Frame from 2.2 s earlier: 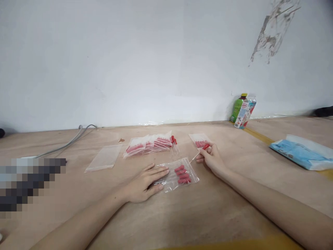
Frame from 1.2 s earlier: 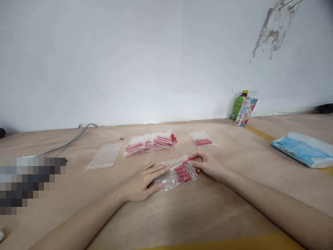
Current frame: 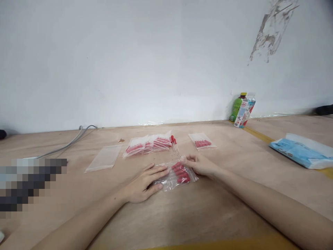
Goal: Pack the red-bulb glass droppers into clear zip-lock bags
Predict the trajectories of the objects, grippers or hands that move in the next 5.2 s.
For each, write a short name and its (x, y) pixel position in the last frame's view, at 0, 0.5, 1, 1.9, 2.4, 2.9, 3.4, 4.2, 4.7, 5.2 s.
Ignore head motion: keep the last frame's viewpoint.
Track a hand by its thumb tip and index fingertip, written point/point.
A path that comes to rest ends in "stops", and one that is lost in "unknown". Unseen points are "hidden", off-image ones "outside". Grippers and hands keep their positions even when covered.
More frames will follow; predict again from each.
clear zip-lock bag of droppers: (176, 174) (194, 142) (193, 140) stops
clear zip-lock bag: (104, 158) (104, 158) (109, 155) (165, 174) (164, 185) (167, 188) (165, 183) (166, 183) (163, 183) (163, 183)
red-bulb glass dropper: hidden hidden hidden hidden (181, 143) (199, 155) (197, 157) (194, 160) (189, 165) (186, 168)
left hand: (162, 186)/(171, 172) (134, 151)/(135, 145) (116, 155)/(110, 158) (168, 186)/(167, 173) (157, 188)/(171, 180) (160, 192)/(173, 183) (172, 194)/(174, 176) (172, 195)/(177, 178) (171, 190)/(178, 175) (171, 191)/(180, 176)
right hand: (181, 161)/(181, 163) (202, 136)/(198, 138) (196, 137)/(201, 135) (175, 146)/(176, 144) (177, 141)/(178, 140) (197, 153)/(201, 141) (197, 152)/(204, 147) (193, 155)/(202, 151) (187, 162)/(196, 155) (184, 166)/(192, 159)

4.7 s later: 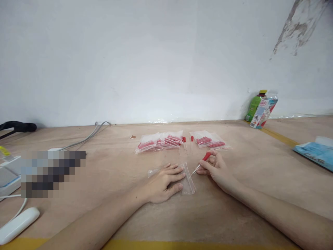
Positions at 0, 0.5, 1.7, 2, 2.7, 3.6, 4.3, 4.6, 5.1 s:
clear zip-lock bag: (176, 179) (175, 179) (176, 179) (177, 179) (180, 176) (182, 170) (183, 168) (184, 169) (186, 169)
red-bulb glass dropper: (200, 164) (198, 167) (202, 160) (199, 160) (192, 171) (187, 172) (188, 172) (188, 175) (188, 175)
left hand: (182, 187)/(189, 173) (182, 188)/(192, 174) (184, 187)/(188, 169) (184, 187)/(187, 169) (182, 178)/(184, 169) (172, 183)/(182, 171) (173, 181)/(180, 167) (173, 181)/(180, 169) (172, 181)/(181, 172)
right hand: (199, 160)/(208, 154) (196, 164)/(204, 158) (202, 159)/(211, 156) (199, 161)/(206, 158) (192, 179)/(197, 175) (197, 171)/(200, 170) (198, 164)/(203, 168) (199, 166)/(199, 161) (191, 141)/(192, 136)

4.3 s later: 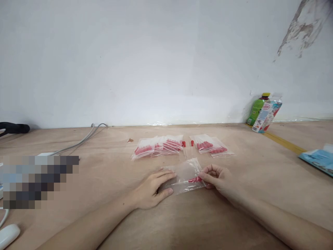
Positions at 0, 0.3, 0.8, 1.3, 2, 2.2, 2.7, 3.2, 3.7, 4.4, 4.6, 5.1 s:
red-bulb glass dropper: (193, 148) (193, 148) (192, 150) (209, 147) (199, 170) (192, 177) (187, 182) (187, 182) (187, 182) hidden hidden hidden
red-bulb glass dropper: (185, 149) (185, 149) (185, 149) (185, 149) (185, 149) (185, 149) (185, 149) (199, 151) (217, 153) (192, 176) (189, 175) (186, 177)
right hand: (199, 173)/(205, 177) (199, 175)/(200, 168) (191, 145)/(192, 140) (210, 140)/(214, 131) (205, 169)/(205, 168) (201, 179)/(199, 178) (201, 166)/(200, 169) unknown

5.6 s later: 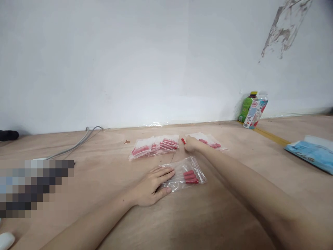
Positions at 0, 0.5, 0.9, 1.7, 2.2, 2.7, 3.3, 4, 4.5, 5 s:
clear zip-lock bag: (183, 174) (182, 174) (182, 174) (182, 174) (183, 174) (182, 174) (183, 173) (183, 173) (186, 171) (177, 156)
pile of bagged droppers: (155, 147) (155, 147) (155, 147) (155, 147) (155, 147) (155, 147) (155, 147) (155, 147) (155, 147) (148, 147)
red-bulb glass dropper: (190, 149) (204, 152) (189, 167) (181, 170) hidden hidden hidden hidden hidden hidden
red-bulb glass dropper: hidden hidden hidden hidden (176, 151) (206, 147) (193, 160) (179, 168) hidden hidden

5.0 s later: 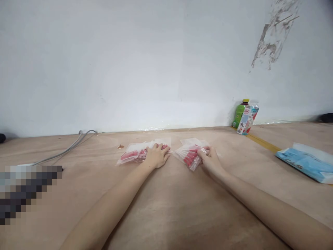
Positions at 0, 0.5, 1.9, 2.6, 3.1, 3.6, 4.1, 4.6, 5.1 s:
clear zip-lock bag of droppers: (190, 142) (190, 142) (190, 142) (190, 142) (190, 142) (190, 142) (190, 142) (191, 143) (185, 147)
clear zip-lock bag: (170, 162) (164, 150) (165, 148) (166, 146) (166, 146) (167, 148) (167, 148) (169, 149) (164, 147)
pile of bagged droppers: (142, 153) (120, 155) (123, 155) stops
left hand: (170, 154)/(170, 148) (149, 159)/(152, 153) (160, 159)/(158, 161) (172, 156)/(172, 158) (172, 156)/(171, 160) (165, 157)/(164, 159) (161, 157)/(159, 160) (164, 157)/(164, 159) (168, 160)/(170, 155)

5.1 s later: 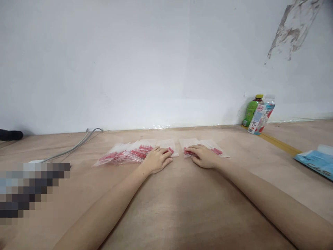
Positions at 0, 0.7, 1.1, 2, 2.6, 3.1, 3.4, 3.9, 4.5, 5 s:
clear zip-lock bag of droppers: (190, 147) (185, 147) (185, 147) (185, 146) (189, 148) (186, 146) (170, 145) (166, 146) stops
clear zip-lock bag of droppers: (213, 149) (213, 149) (213, 149) (213, 149) (213, 149) (211, 146) (207, 149) (193, 148) stops
left hand: (173, 159)/(174, 154) (181, 155)/(180, 156) (180, 155)/(178, 156) (180, 154)/(180, 155) (180, 154)/(180, 157) (177, 147)/(180, 143) (163, 149)/(167, 148) (182, 161)/(186, 153) (185, 156)/(186, 154) (184, 155)/(184, 155)
right hand: (194, 156)/(185, 151) (193, 154)/(191, 153) (197, 152)/(198, 155) (184, 153)/(185, 155) (200, 151)/(203, 156) (201, 155)/(205, 155) (202, 159)/(202, 149) (187, 161)/(187, 147) (196, 151)/(190, 153) (196, 155)/(193, 154)

